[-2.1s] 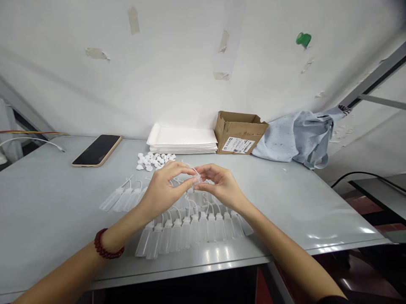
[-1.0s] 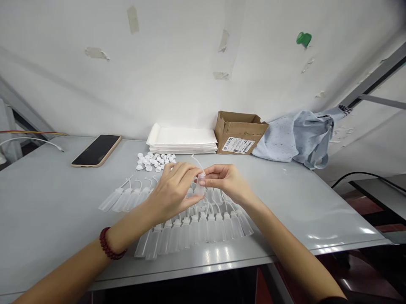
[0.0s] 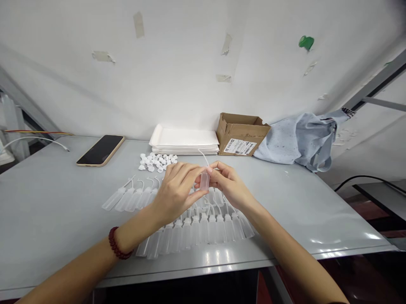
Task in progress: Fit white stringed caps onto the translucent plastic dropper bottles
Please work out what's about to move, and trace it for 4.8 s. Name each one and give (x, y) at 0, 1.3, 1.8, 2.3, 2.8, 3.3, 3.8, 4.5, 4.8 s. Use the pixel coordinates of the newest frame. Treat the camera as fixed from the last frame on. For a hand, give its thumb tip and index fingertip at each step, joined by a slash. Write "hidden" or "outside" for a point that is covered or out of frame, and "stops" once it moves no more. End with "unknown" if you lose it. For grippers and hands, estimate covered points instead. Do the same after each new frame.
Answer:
translucent dropper bottle: (205, 181) (214, 172) (207, 179) (203, 186) (205, 188) (207, 190) (203, 188) (207, 189) (206, 189)
small white cap: hidden (180, 170) (196, 175) (196, 182) (199, 185) (201, 187) (198, 185) stops
left hand: (207, 188)/(207, 171) (181, 170)/(179, 173) (197, 177)/(197, 179) (199, 182)/(199, 185) (203, 184)/(197, 195) (197, 189)/(202, 190) (195, 185)/(201, 186) (202, 185)/(198, 194) (200, 184)/(199, 190)
right hand: (208, 167)/(207, 173) (213, 164)/(213, 169) (205, 173)/(204, 174) (202, 180)/(201, 178) (205, 183)/(200, 179) (204, 180)/(201, 180) (199, 185)/(201, 192) (200, 191)/(204, 194) (198, 190)/(205, 194)

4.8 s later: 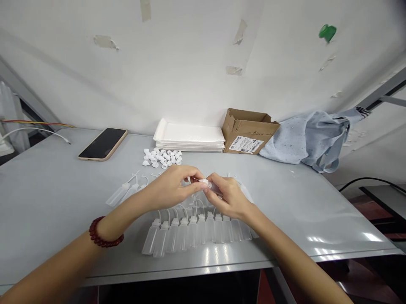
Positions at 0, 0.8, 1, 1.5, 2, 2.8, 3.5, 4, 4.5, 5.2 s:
translucent dropper bottle: (214, 187) (212, 189) (213, 192) (214, 193) (215, 189) (216, 190) (213, 188) (213, 188) (231, 162) (234, 162)
small white cap: (206, 182) (207, 186) (207, 190) (209, 189) (210, 184) (206, 184) (203, 181) (206, 180) (227, 156) (230, 158)
left hand: (208, 183)/(206, 188) (206, 188)/(206, 192) (209, 192)/(209, 195) (209, 193)/(213, 192) (211, 187)/(206, 186) (208, 185)/(201, 190) (204, 180)/(202, 182) (207, 179)/(202, 187) (185, 167)/(186, 167) (180, 168)/(179, 168)
right hand: (206, 189)/(213, 193) (208, 173)/(214, 192) (209, 172)/(211, 195) (210, 170)/(209, 198) (212, 168)/(208, 190) (210, 173)/(211, 194) (210, 178)/(215, 201) (207, 183)/(216, 198) (227, 159)/(227, 171) (232, 160)/(234, 161)

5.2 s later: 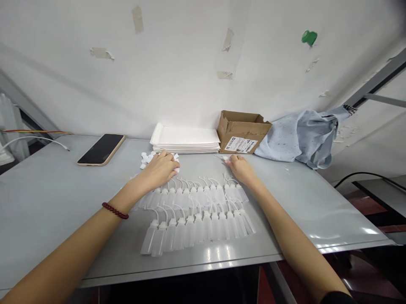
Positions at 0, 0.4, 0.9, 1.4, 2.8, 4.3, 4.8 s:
translucent dropper bottle: (242, 193) (242, 193) (242, 193) (245, 187) (210, 182) (209, 190) (210, 188)
small white cap: (177, 170) (180, 168) (183, 167) (183, 168) (197, 179) (201, 185) (203, 184)
left hand: (177, 170)/(177, 170) (180, 169)/(181, 168) (183, 169)/(183, 167) (184, 169)/(185, 168) (203, 180)/(202, 181) (203, 185)/(204, 188) (206, 185)/(206, 187)
right hand: (228, 160)/(230, 162) (235, 165)/(238, 166) (243, 191)/(241, 185) (244, 186)/(241, 183) (206, 184)/(203, 180) (202, 181)/(209, 188) (205, 178)/(211, 185)

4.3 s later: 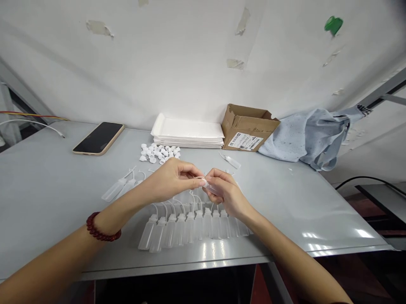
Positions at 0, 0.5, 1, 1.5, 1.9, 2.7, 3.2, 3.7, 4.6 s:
translucent dropper bottle: (213, 187) (214, 185) (214, 187) (216, 185) (216, 185) (220, 189) (219, 185) (252, 151) (239, 162)
small white cap: (204, 182) (207, 180) (206, 182) (208, 179) (208, 181) (212, 187) (213, 183) (247, 150) (232, 158)
left hand: (207, 181)/(207, 184) (210, 181)/(209, 183) (209, 179)/(205, 187) (211, 181)/(203, 192) (210, 182)/(207, 190) (210, 189)/(204, 197) (209, 186)/(210, 187) (172, 162)/(178, 160) (171, 165)/(173, 166)
right hand: (206, 177)/(213, 185) (208, 174)/(214, 182) (208, 174)/(214, 182) (210, 170)/(216, 179) (208, 172)/(214, 180) (209, 172)/(213, 177) (210, 169)/(216, 177) (245, 149)/(248, 150) (239, 183)/(242, 184)

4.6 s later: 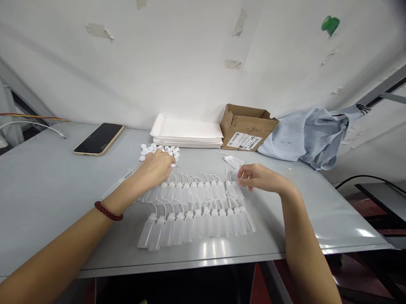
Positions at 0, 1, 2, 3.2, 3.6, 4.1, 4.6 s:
translucent dropper bottle: (237, 191) (237, 170) (215, 178) (217, 185) stops
small white cap: hidden (179, 161) (205, 172) (207, 181) stops
left hand: (170, 165)/(173, 165) (179, 163)/(179, 164) (208, 172)/(208, 173) (205, 183)/(211, 180) (209, 183)/(210, 184) stops
right hand: (238, 183)/(241, 183) (235, 165)/(234, 166) (213, 170)/(207, 176) (209, 178)/(216, 185) stops

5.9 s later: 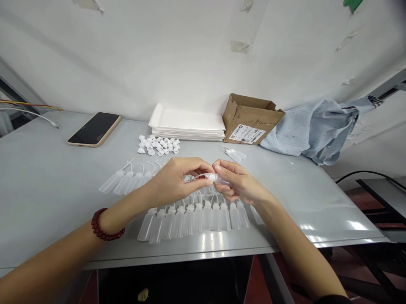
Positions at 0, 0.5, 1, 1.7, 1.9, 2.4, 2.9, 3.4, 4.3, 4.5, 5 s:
translucent dropper bottle: (221, 180) (222, 181) (221, 182) (221, 183) (221, 182) (220, 180) (216, 170) (216, 167) (245, 151) stops
small white cap: (212, 177) (213, 177) (212, 179) (213, 180) (213, 179) (211, 178) (205, 170) (205, 168) (236, 147) stops
left hand: (213, 180)/(217, 178) (212, 180)/(212, 182) (213, 183)/(210, 184) (212, 185)/(213, 183) (212, 183)/(214, 183) (210, 180)/(213, 180) (205, 172)/(204, 173) (205, 171)/(203, 173) (174, 146)/(174, 150) (172, 148)/(174, 150) (173, 150)/(179, 148)
right hand: (214, 166)/(221, 176) (215, 167)/(219, 176) (214, 168)/(220, 177) (213, 168)/(220, 178) (214, 167)/(220, 178) (213, 167)/(219, 177) (211, 171)/(208, 171) (211, 172)/(208, 169) (239, 146)/(237, 149) stops

